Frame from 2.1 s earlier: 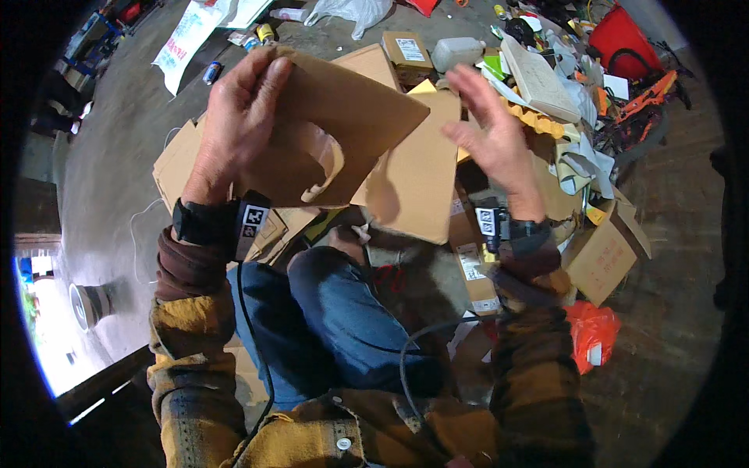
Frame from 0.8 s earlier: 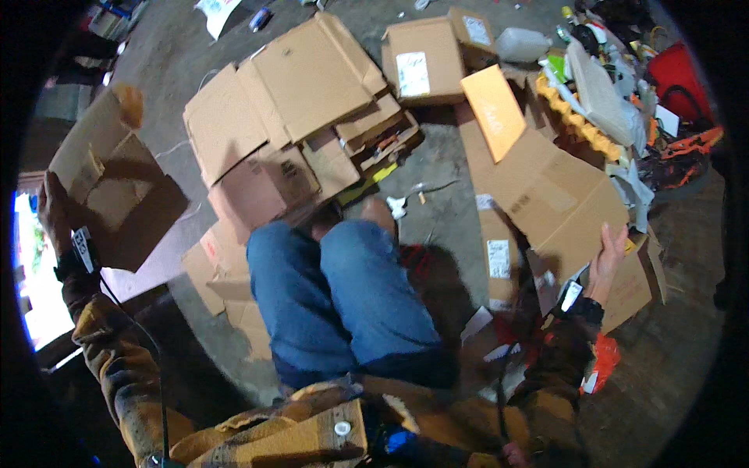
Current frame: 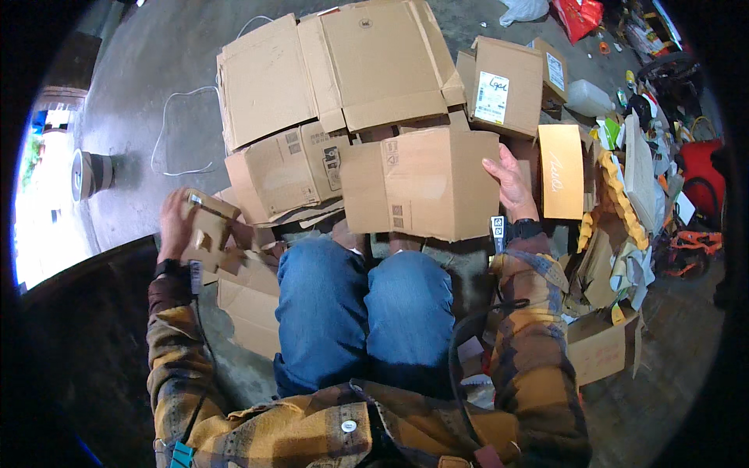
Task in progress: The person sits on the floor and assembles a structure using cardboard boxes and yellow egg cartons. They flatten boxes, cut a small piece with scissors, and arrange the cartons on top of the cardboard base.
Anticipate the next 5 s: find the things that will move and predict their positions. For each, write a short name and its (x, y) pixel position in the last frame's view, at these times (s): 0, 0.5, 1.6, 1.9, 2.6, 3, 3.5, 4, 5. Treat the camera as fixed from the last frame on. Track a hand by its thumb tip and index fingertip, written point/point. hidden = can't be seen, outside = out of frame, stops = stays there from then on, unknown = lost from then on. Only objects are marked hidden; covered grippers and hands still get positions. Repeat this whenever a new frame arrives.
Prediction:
SF Express cardboard box: (213, 228) (197, 215) stops
flattened box with QR codes: (421, 184) (422, 167) (426, 163) (427, 166) (423, 175) (421, 176) (419, 181) (414, 180) (403, 153)
cardboard box with handwritten white label: (506, 88) (506, 88) (507, 84) (508, 67) stops
left hand: (193, 208)/(185, 185) (362, 192)/(378, 172) (381, 183)/(399, 158) (380, 183)/(398, 159) (374, 146)/(392, 117) (376, 139)/(383, 108) (370, 129)/(392, 100) (352, 123)/(381, 98) (366, 142)/(376, 114)
right hand: (484, 159)/(481, 140) (485, 144)/(481, 130) (501, 117)/(486, 125) (538, 105)/(527, 108) (477, 152)/(476, 148) (475, 151)/(478, 149) (477, 157)/(477, 153) (479, 157)/(477, 152) (416, 107)/(425, 81)

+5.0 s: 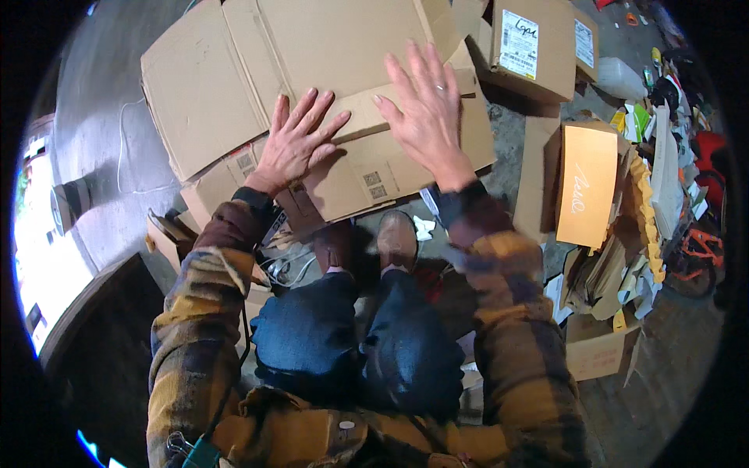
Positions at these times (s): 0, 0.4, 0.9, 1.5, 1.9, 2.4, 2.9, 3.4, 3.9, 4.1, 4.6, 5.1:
SF Express cardboard box: (171, 238) (171, 238) (171, 238) (171, 238) (174, 233) (147, 279) (125, 276) (130, 258) (161, 239) (182, 224) (256, 236) (263, 217)
left hand: (337, 150)/(347, 112) (338, 145)/(348, 114) (344, 139)/(353, 108) (186, 230)/(171, 222) (195, 242)/(181, 218) (133, 302)/(111, 296) (104, 339)/(91, 335) (127, 300)/(119, 290) (146, 271)/(154, 264) (143, 268)/(151, 247) (185, 280)/(190, 264) (186, 264)/(192, 249)
right hand: (401, 102)/(414, 65) (376, 103)/(378, 65) (386, 97)/(385, 59) (490, 109)/(503, 66) (579, 136)/(600, 97) (371, 110)/(365, 22) (176, 277)/(147, 238) (235, 214)/(233, 176) (392, 151)/(378, 102) (425, 161)/(415, 120) (456, 182)/(450, 152) (486, 165)/(480, 135)

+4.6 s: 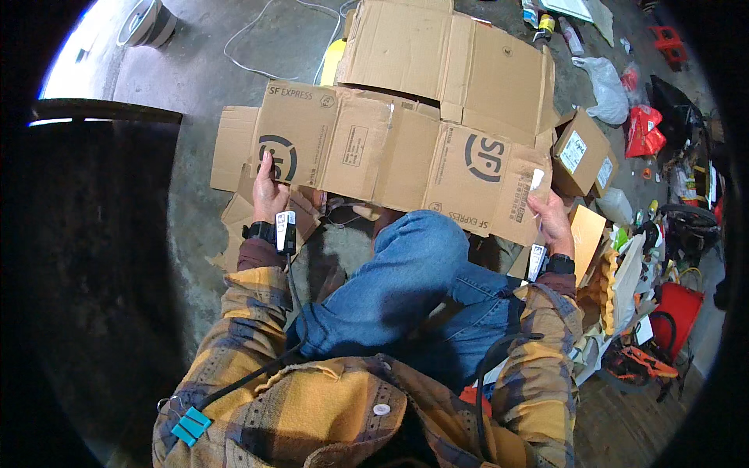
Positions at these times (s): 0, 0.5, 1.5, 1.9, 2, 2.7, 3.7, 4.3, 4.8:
SF Express cardboard box: (396, 154) (403, 148) (413, 150) (412, 152) (415, 150) (413, 152) (415, 143) stops
torn cardboard with red Chinese characters: (246, 222) (246, 222) (246, 222) (246, 222) (246, 222) (246, 222) (246, 222) (246, 222) (232, 250)
left hand: (265, 152)/(275, 144) (271, 141)/(285, 135) (271, 154)/(283, 156) (284, 155)/(277, 171) (289, 153)/(278, 161) (354, 134)/(331, 102) (363, 125)/(336, 96) (236, 206)/(240, 182) (229, 216)/(237, 212)
right hand: (529, 197)/(527, 182) (542, 199)/(541, 185) (533, 186)/(530, 178) (526, 188)/(542, 177) (528, 185)/(545, 166) (487, 169)/(499, 143) (500, 168)/(510, 140) (567, 172)/(582, 145) (593, 184)/(610, 158)

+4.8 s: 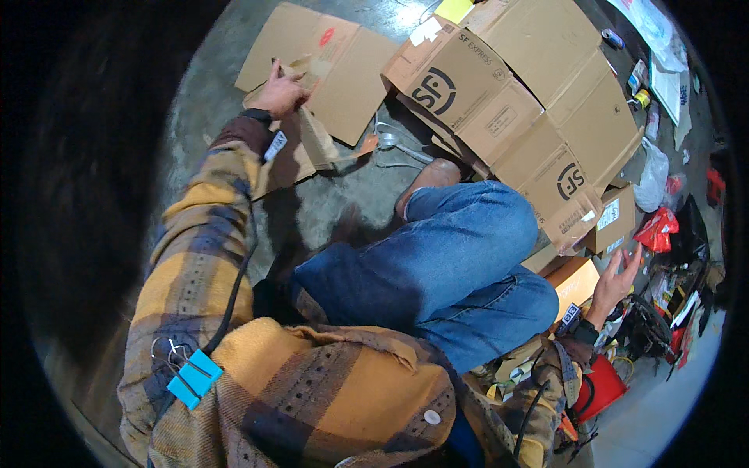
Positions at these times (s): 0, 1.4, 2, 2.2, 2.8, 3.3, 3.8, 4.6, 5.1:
cardboard piece with red oval logo: (322, 58) (264, 50) outside outside outside outside (522, 31) stops
torn cardboard with red Chinese characters: (290, 140) (602, 52) (692, 217) (688, 268) (650, 290) (634, 294) (619, 307) (627, 291) (636, 298)

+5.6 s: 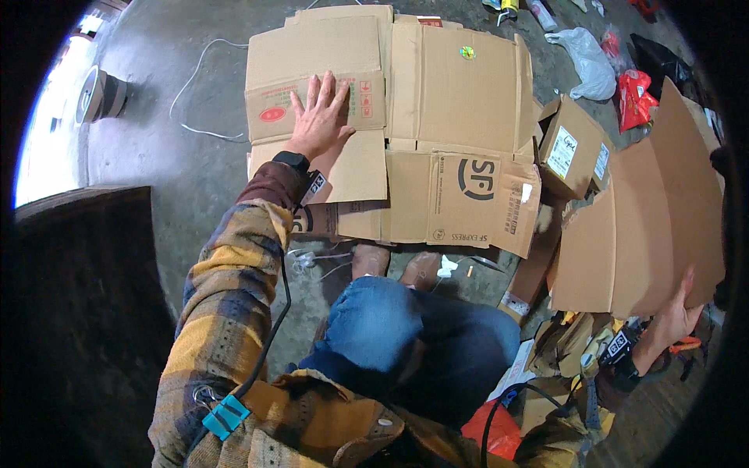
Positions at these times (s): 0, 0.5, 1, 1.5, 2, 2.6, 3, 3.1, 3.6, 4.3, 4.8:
cardboard piece with red oval logo: (318, 117) (315, 122) (321, 84) stops
torn cardboard with red Chinese characters: (644, 216) (642, 226) (666, 231) (524, 315) (541, 236) (498, 141) (495, 144) (501, 142) (490, 136) stops
left hand: (354, 136)/(345, 83) (323, 199)/(344, 158) (331, 197)/(339, 145) (351, 93)/(423, 73) (429, 107)/(444, 107) (434, 114)/(427, 106) (435, 126)/(414, 112) (446, 125)/(433, 96) (442, 161)/(468, 127) (429, 140)/(454, 107) (442, 128)/(474, 102)
right hand: (688, 279)/(701, 268) (685, 283)/(699, 275) (690, 295)/(706, 282) (602, 336)/(596, 327) (614, 295)/(621, 270) (540, 203)/(539, 198) (534, 199)/(537, 195) (532, 201)/(536, 197) (516, 216)/(532, 207) (485, 344)/(498, 345) (553, 302)/(551, 303)

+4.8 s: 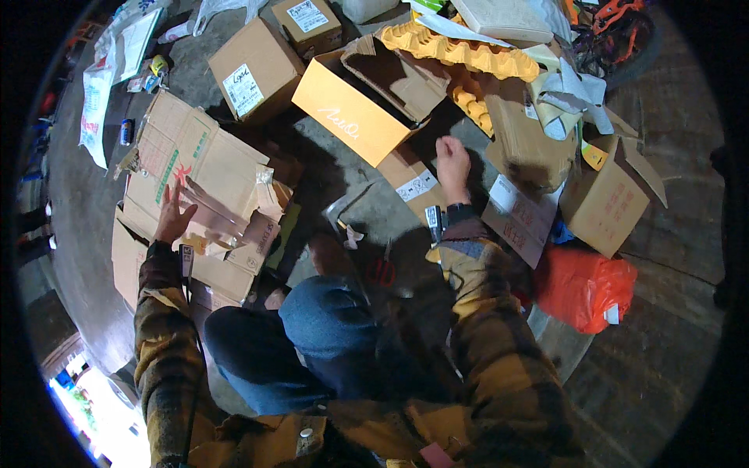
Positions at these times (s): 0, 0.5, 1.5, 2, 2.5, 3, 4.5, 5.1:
yellow egg carton tray: (462, 49) (462, 49) (451, 49) (59, 331) (133, 216) (165, 222) (167, 227) (163, 229)
left hand: (192, 207)/(178, 175) (180, 227)/(164, 191) (180, 271)/(166, 239) (277, 294)/(194, 225) (127, 294)/(121, 277) (153, 281)/(154, 271) (145, 282)/(138, 285) (152, 260)/(133, 267)
right hand: (436, 141)/(442, 140) (415, 94)/(425, 87) (565, 78)/(544, 72) (269, 124)/(341, 10) (178, 216)/(177, 162) (339, 166)/(344, 151) (336, 150)/(342, 136) (354, 155)/(360, 141)

